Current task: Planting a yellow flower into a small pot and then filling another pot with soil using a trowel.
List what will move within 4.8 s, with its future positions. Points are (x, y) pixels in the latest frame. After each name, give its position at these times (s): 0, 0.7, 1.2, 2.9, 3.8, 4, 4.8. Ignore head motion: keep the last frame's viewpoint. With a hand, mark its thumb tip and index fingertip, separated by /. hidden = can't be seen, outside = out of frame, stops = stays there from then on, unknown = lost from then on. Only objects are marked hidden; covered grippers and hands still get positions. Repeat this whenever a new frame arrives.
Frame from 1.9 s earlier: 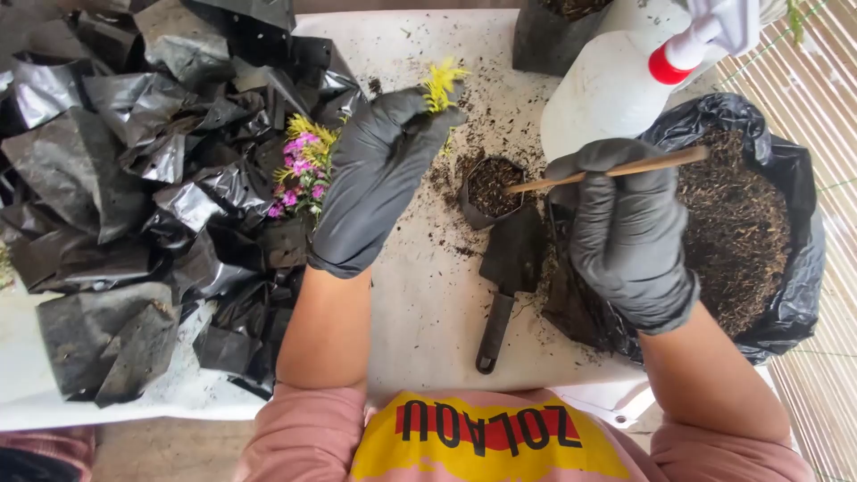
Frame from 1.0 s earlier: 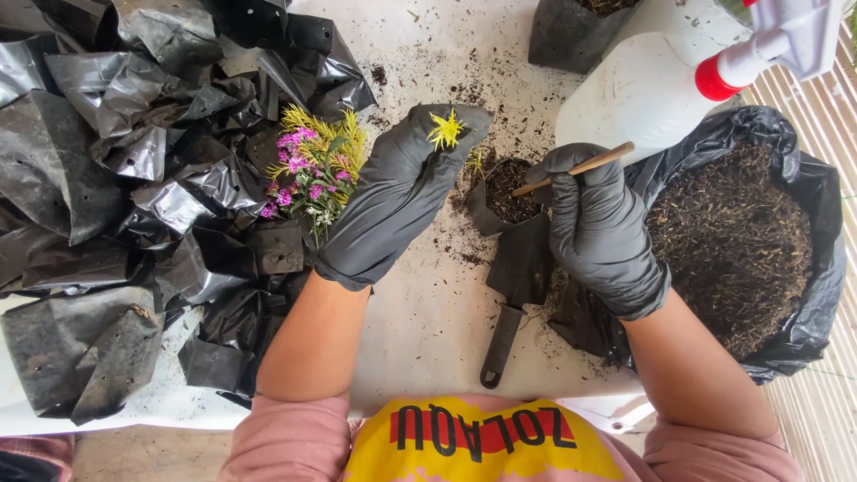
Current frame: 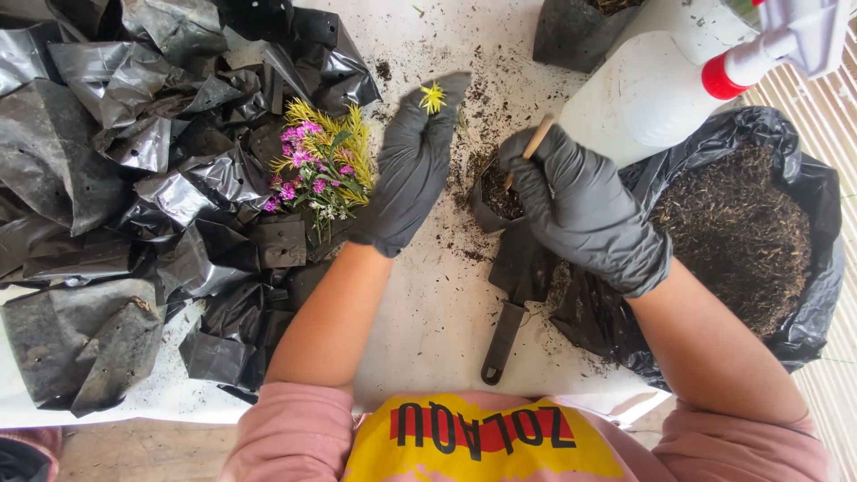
yellow flower sprig: (433, 99) (489, 138) (481, 139) (513, 188) (517, 199) (519, 196) (515, 208)
thin wooden stick: (529, 150) (575, 186) (535, 158) hidden (496, 324) (482, 318) (453, 326)
small black soil-filled polybag pot: (497, 195) (511, 201) (505, 204) (524, 204) (524, 204) (524, 204) (515, 190)
left hand: (428, 105)/(452, 78) (499, 141)/(528, 151) (489, 135)/(510, 127) (505, 181)/(538, 157) (505, 208)/(516, 187) (503, 209)/(516, 184) (499, 197)/(491, 173)
right hand: (522, 153)/(508, 151) (559, 179)/(547, 173) (512, 160)/(512, 145) unknown

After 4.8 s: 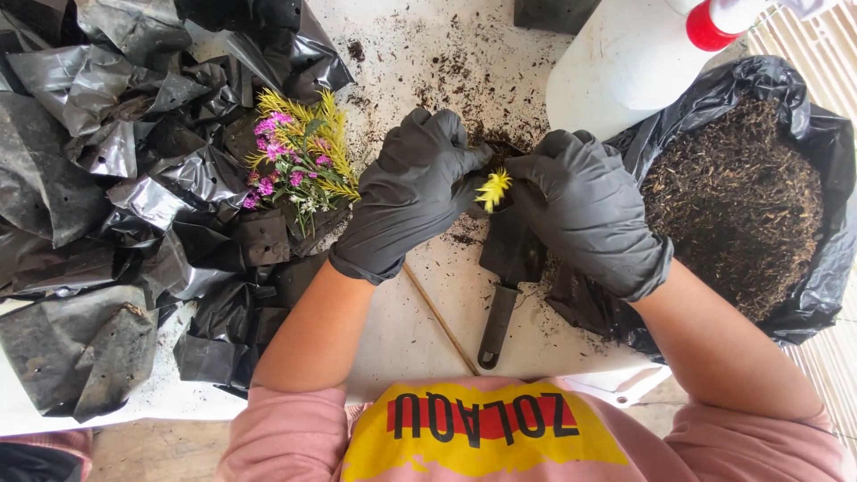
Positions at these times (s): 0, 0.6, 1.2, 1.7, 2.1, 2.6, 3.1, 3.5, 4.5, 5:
small black soil-filled polybag pot: (495, 169) (497, 167) (492, 170) (491, 170) (491, 171) (498, 178) (513, 192) stops
white spray bottle with red trigger: (635, 58) (635, 58) (635, 58) (635, 58) (635, 58) (638, 55) (632, 57) (645, 91) (624, 99) (618, 99)
left hand: (480, 177)/(470, 153) (497, 176)/(473, 145) (484, 185)/(477, 128) (473, 170)/(479, 128) (496, 222)/(473, 123) (487, 244)/(500, 136) (462, 227)/(447, 48) (471, 121)/(493, 39) outside outside
right hand: (502, 187)/(507, 171) (505, 191)/(492, 163) (512, 174)/(521, 166) (528, 219)/(497, 204) (534, 197)/(534, 179) (658, 1)/outside (677, 2)/outside (703, 39)/outside (690, 66)/outside (673, 76)/outside

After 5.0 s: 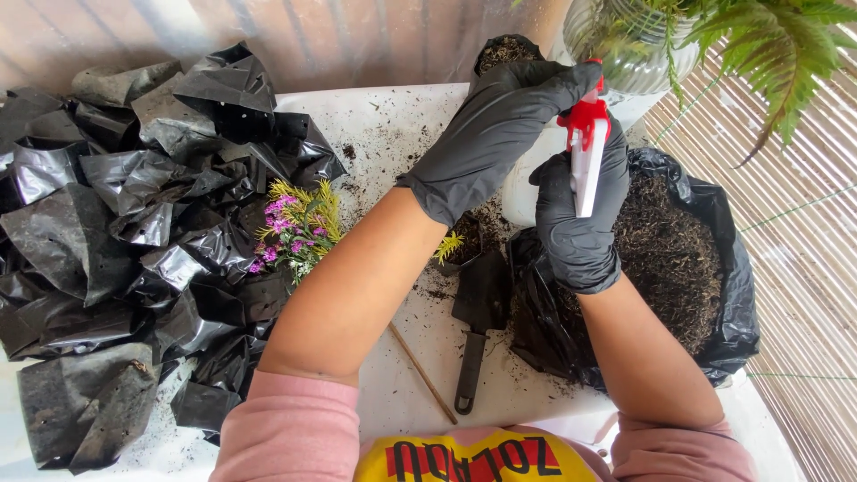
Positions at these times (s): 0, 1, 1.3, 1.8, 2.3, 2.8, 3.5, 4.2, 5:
yellow flower sprig: (449, 246) (449, 246) (449, 246) (449, 246) (449, 246) (449, 246) (453, 235) (367, 133) (383, 114)
small black soil-filled polybag pot: (463, 241) (463, 241) (463, 241) (463, 241) (463, 241) (463, 241) (457, 234) (393, 136) (378, 120)
white spray bottle with red trigger: (534, 178) (539, 170) (536, 170) (536, 168) (537, 172) (539, 172) (538, 171) (542, 148) (553, 231)
left hand: (592, 71)/(587, 95) (419, 256)/(423, 194) (460, 276)/(429, 200) (492, 168)/(474, 105) (585, 69)/(600, 84) (446, 196)/(444, 137) (479, 259)/(449, 200) (404, 153)/(391, 127) (413, 149)/(356, 91)
right hand: (559, 162)/(580, 107) (558, 141)/(568, 104) (559, 144)/(572, 107) (556, 152)/(569, 102) (564, 153)/(589, 89) (556, 138)/(568, 105) (559, 143)/(581, 95) (549, 108)/(558, 88) (572, 109)/(495, 124)

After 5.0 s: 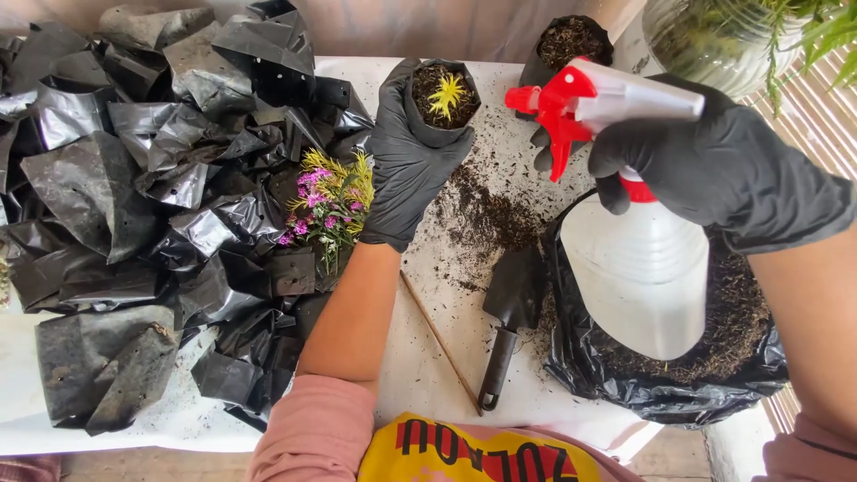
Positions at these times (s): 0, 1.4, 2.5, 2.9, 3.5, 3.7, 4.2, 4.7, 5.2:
yellow flower sprig: (446, 95) (450, 113) (455, 120) (458, 122) (448, 117) (446, 116) (448, 115) (442, 109) (435, 107)
small black soil-filled polybag pot: (443, 102) (432, 100) (437, 103) (441, 104) (431, 100) (430, 99) (432, 99) (425, 97) (423, 98)
white spray bottle with red trigger: (637, 246) (611, 248) (615, 246) (614, 246) (603, 250) (604, 250) (607, 248) (599, 250) (629, 191)
left hand: (470, 136)/(420, 66) (456, 132)/(408, 63) (458, 133)/(409, 64) (460, 132)/(411, 65) (454, 133)/(405, 63) stops
right hand: (700, 116)/(585, 121) (566, 164)/(540, 164) (592, 144)/(577, 165) (576, 155)/(570, 159) (560, 163)/(538, 153) (562, 172)/(538, 164) (573, 162)/(575, 171) (558, 171)/(542, 178) (659, 117)/(631, 70)

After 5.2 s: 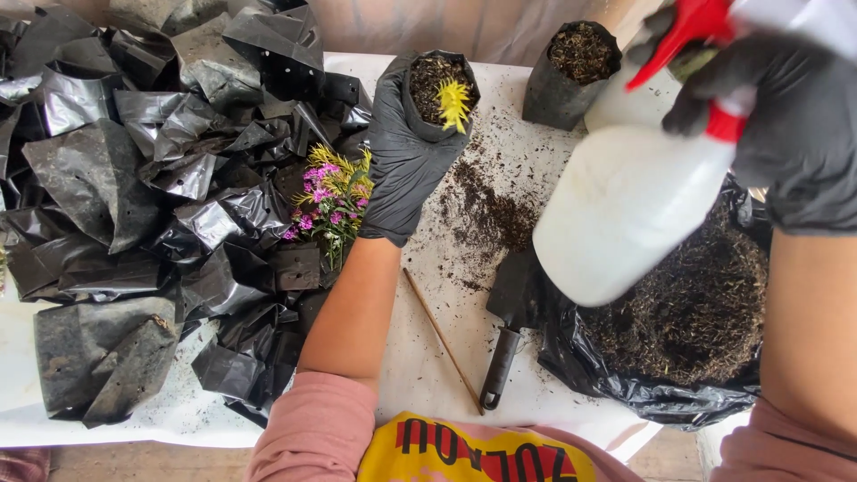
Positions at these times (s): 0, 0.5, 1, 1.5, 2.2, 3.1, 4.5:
yellow flower sprig: (454, 103) (452, 58) (510, 36) (511, 48) stops
small black soil-filled polybag pot: (441, 94) (463, 74) (505, 54) (511, 63) (506, 72) stops
white spray bottle with red trigger: (645, 191) (621, 135) (624, 134) (621, 136) (617, 129) (613, 135) (614, 150)
left hand: (465, 128)/(421, 57) (497, 107)/(457, 55) (531, 83)/(506, 29) (535, 99)/(518, 39) (527, 104)/(500, 11) (598, 40)/(613, 10) (660, 24)/outside
right hand: (679, 119)/(652, 71) (690, 61)/(712, 42) (669, 82)/(693, 61) (671, 78)/(687, 48) (675, 68)/(709, 52) (635, 105)/(639, 108) (639, 109)/(632, 113)

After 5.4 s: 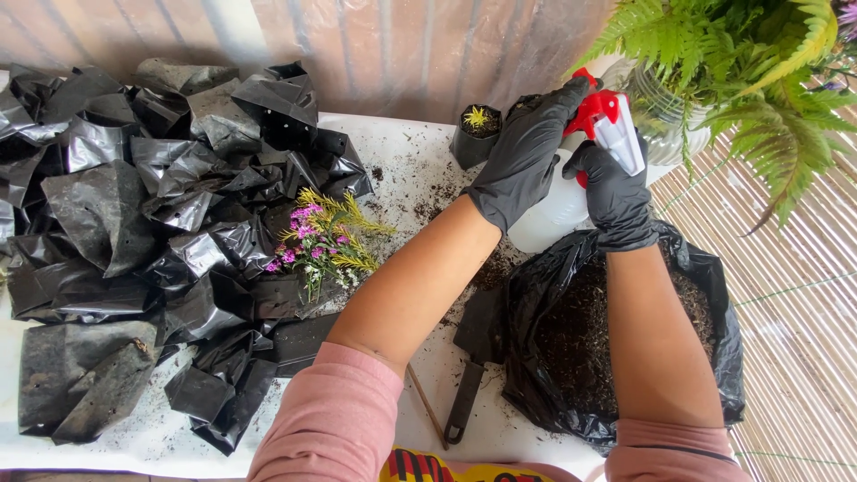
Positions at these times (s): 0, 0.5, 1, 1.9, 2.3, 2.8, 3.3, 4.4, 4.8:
white spray bottle with red trigger: (557, 202) (566, 183) (559, 186) stops
empty folded black polybag: (198, 394) hidden hidden (156, 305) (412, 332) (454, 315) (436, 331) (428, 319) (479, 279)
left hand: (574, 110)/(587, 81) (353, 124)/(353, 92) (209, 262)/(170, 206) (188, 323)/(188, 315) (377, 316)/(391, 293) (400, 297)/(405, 277) (409, 301)/(412, 283) (415, 333)/(419, 268) (435, 336)/(398, 265)
right hand: (577, 167)/(572, 169) (614, 128)/(659, 123) (573, 251)/(625, 204) (455, 403)/(443, 387) (442, 369)/(462, 305) (504, 341)/(485, 315) (464, 327)/(427, 299) (464, 333)/(450, 295) (461, 339)/(450, 295)

